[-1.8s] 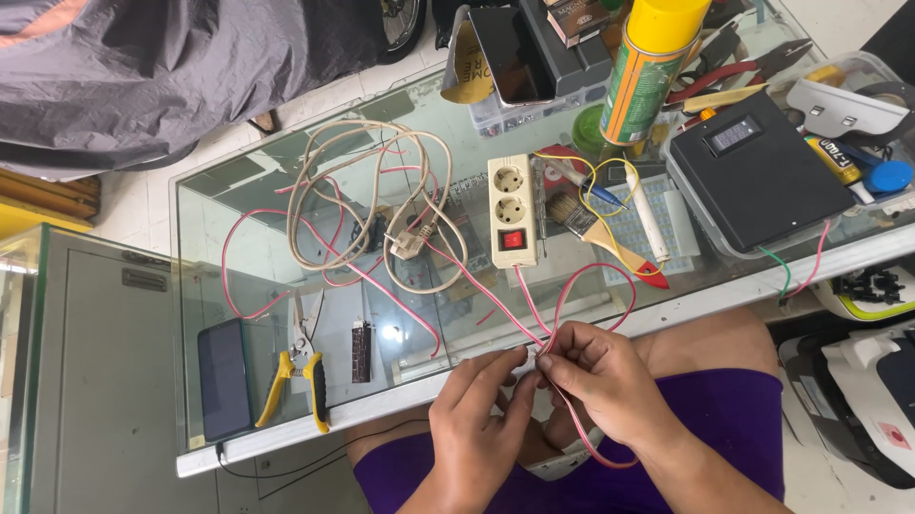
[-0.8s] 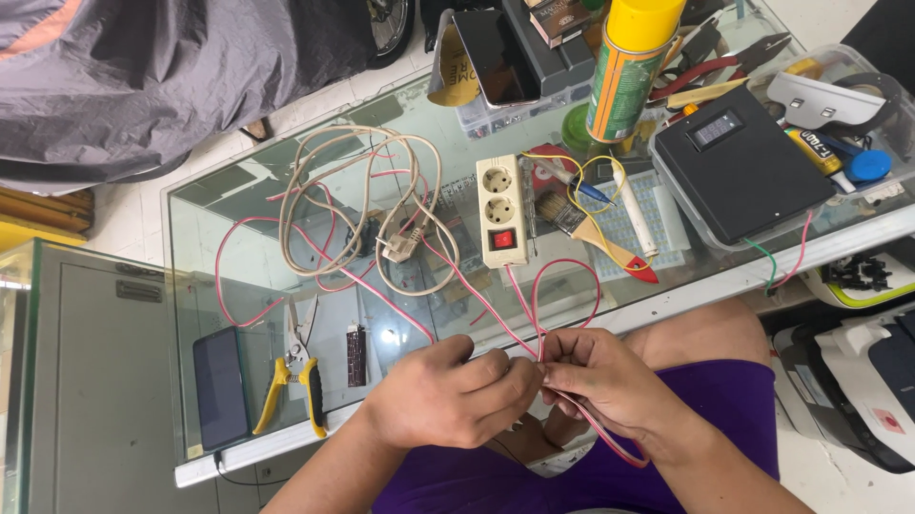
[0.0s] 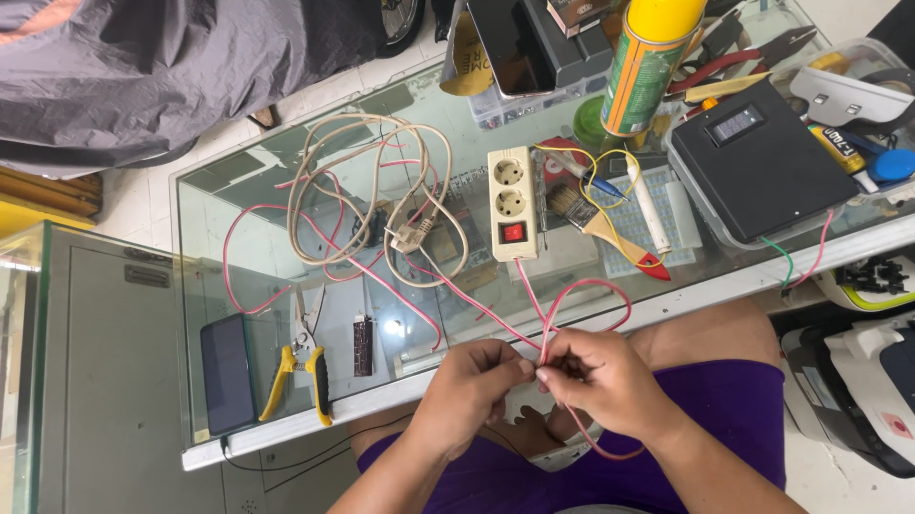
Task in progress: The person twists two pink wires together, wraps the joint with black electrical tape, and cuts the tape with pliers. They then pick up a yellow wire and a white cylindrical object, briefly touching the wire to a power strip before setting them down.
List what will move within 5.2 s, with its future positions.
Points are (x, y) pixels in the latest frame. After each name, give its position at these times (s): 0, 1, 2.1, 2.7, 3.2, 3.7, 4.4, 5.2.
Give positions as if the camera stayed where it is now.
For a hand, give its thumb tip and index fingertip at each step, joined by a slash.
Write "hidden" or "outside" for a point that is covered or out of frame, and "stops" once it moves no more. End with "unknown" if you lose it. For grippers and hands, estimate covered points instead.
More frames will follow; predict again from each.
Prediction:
left hand: (529, 366)/(521, 381) (525, 375)/(521, 385) (523, 365)/(511, 376) (526, 371)/(535, 376) (531, 361)/(524, 379) (530, 383)/(541, 375) (524, 370)/(513, 350) (537, 354)/(536, 367)
right hand: (537, 376)/(547, 383) (537, 379)/(548, 386) (536, 373)/(546, 378) (539, 370)/(557, 377) (541, 371)/(552, 379) (545, 368)/(560, 376) (543, 359)/(557, 371) (554, 357)/(567, 365)

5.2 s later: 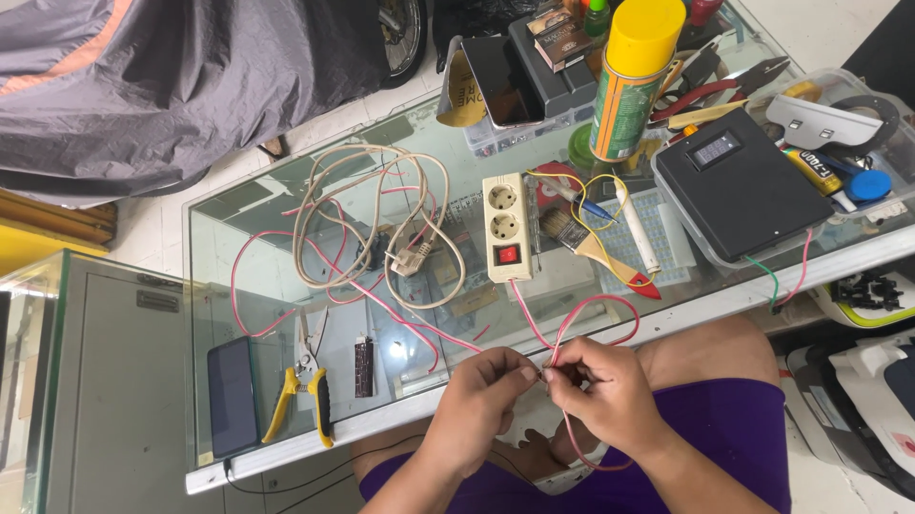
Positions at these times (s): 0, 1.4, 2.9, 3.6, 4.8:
left hand: (531, 371)/(530, 384) (538, 383)/(540, 362) (507, 388)/(531, 369) (524, 388)/(543, 366) (534, 372)/(531, 387)

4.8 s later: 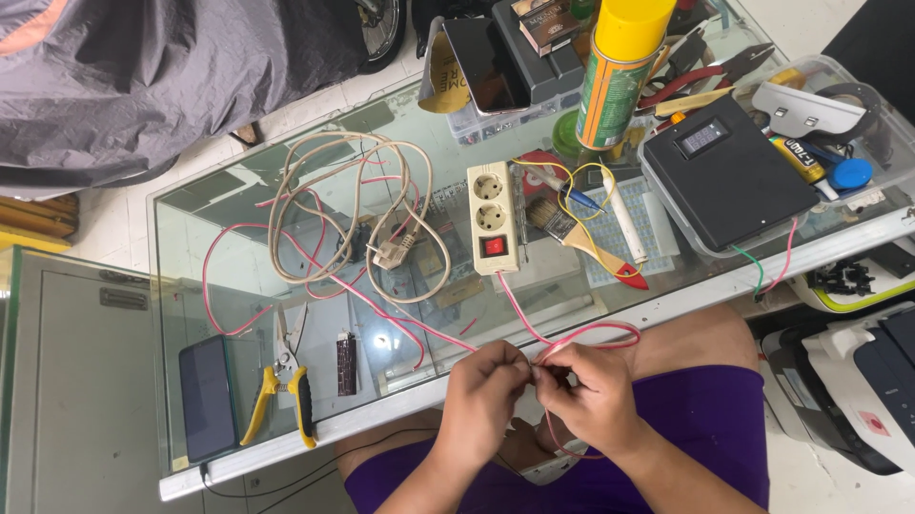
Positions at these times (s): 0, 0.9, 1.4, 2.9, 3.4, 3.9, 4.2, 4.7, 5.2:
pink wires: (539, 357) (538, 354) (508, 331) (500, 356) (504, 360) (510, 355) (506, 353) (503, 350) (497, 338)
left hand: (520, 370)/(518, 385) (516, 360)/(519, 388) (485, 347)/(491, 338) (489, 369)/(501, 350) (493, 373)/(495, 363) (485, 367)/(490, 364) (485, 364)/(489, 363) (484, 355)/(491, 362) (473, 352)/(477, 349)
right hand: (538, 369)/(538, 369) (537, 366)/(538, 368) (531, 330)/(517, 320) (503, 370)/(516, 367) (510, 371)/(506, 365) (507, 383)/(515, 336) (500, 353)/(502, 343) (514, 340)/(517, 342) (501, 332)/(517, 342)

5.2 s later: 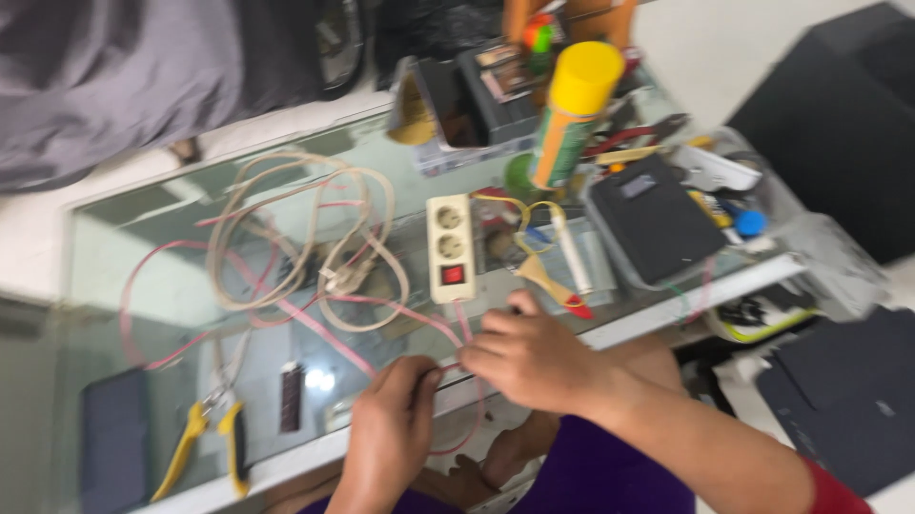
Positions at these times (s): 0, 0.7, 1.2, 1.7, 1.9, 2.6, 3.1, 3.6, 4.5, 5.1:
pink wires: (457, 360) (469, 361) (461, 361) (458, 353) (452, 343) (441, 350) (442, 337) (449, 341) (452, 331) (440, 335)
black electrical tape roll: (735, 168) (735, 168) (730, 163) (747, 225) (635, 332) (482, 400) (463, 390) (466, 392) (473, 394) (467, 382)
left hand: (433, 375)/(436, 373) (438, 383)/(441, 377) (433, 386)/(435, 378) (428, 373)/(431, 371) (426, 361)/(427, 354) (450, 445)/(444, 395) (434, 425)/(417, 374) (430, 415)/(441, 383) (454, 425)/(464, 391) (445, 416)/(455, 391)
right hand: (463, 353)/(477, 364) (763, 169)/(753, 151) (737, 166)/(743, 152) (757, 253)/(755, 257) (648, 344)/(653, 306) (502, 396)/(491, 358) (505, 387)/(487, 351) (493, 405)/(484, 368) (489, 408)/(489, 343) (491, 383)/(484, 327)

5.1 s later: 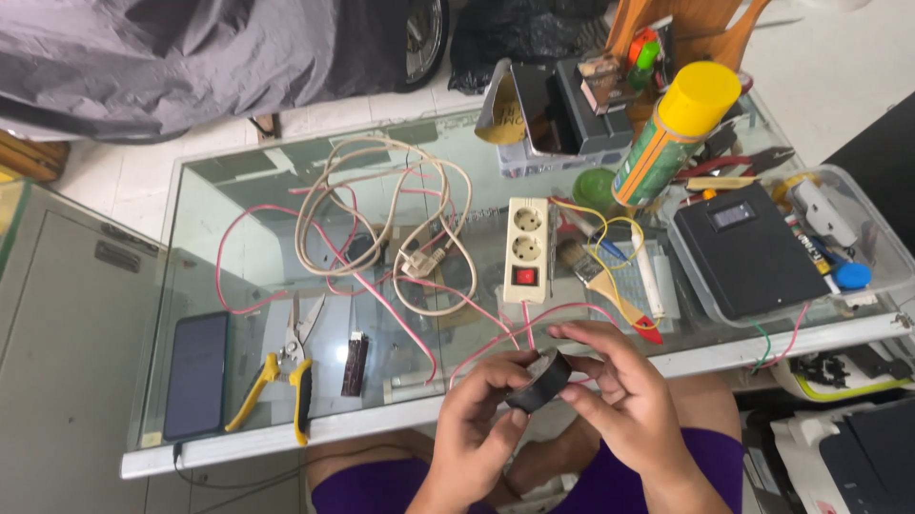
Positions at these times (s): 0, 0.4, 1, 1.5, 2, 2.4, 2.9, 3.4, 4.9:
pink wires: (522, 330) (517, 331) (522, 336) (526, 332) (530, 328) (530, 328) (525, 334) (541, 321) (541, 336)
black electrical tape roll: (539, 381) (539, 373) (538, 407) (544, 409) (543, 403) (550, 406) (536, 401) (530, 359) (595, 372)
left hand: (519, 410)/(528, 387) (527, 410)/(539, 375) (521, 400)/(531, 415) (527, 397)/(525, 418) (527, 390)/(523, 411) (526, 387)/(519, 411) (524, 380)/(520, 407) (542, 393)/(536, 360) (560, 387)/(563, 375)
right hand: (562, 387)/(562, 331) (552, 392)/(554, 335) (541, 425)/(551, 424) (538, 422)/(568, 431) (537, 415)/(556, 416) (537, 409)/(552, 405) (537, 401)/(566, 414) (571, 380)/(568, 370) (573, 406)/(581, 328)

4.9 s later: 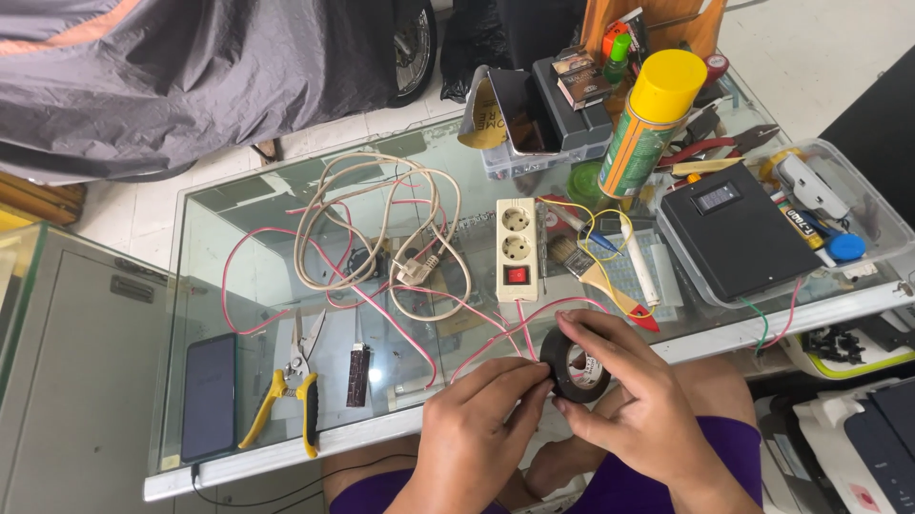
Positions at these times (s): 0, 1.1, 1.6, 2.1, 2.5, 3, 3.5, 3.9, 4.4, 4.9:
black electrical tape roll: (576, 364) (580, 372) (586, 384) (583, 373) (578, 380) (534, 371) (502, 387) (527, 430) (504, 445) (513, 460)
left hand: (542, 380)/(543, 369) (550, 386)/(551, 373) (539, 388)/(544, 382) (552, 388)/(551, 367) (529, 388)/(533, 379) (498, 393)/(501, 400) (505, 425)/(505, 428) (542, 453)/(506, 387) (525, 439)/(521, 404) (514, 433)/(510, 433)
right hand: (560, 399)/(561, 322) (560, 413)/(564, 329) (573, 417)/(571, 334) (562, 406)/(573, 324) (556, 417)/(559, 333) (555, 405)/(545, 363) (505, 414)/(514, 412) (541, 402)/(539, 402) (516, 435)/(521, 428) (516, 427)/(504, 408)

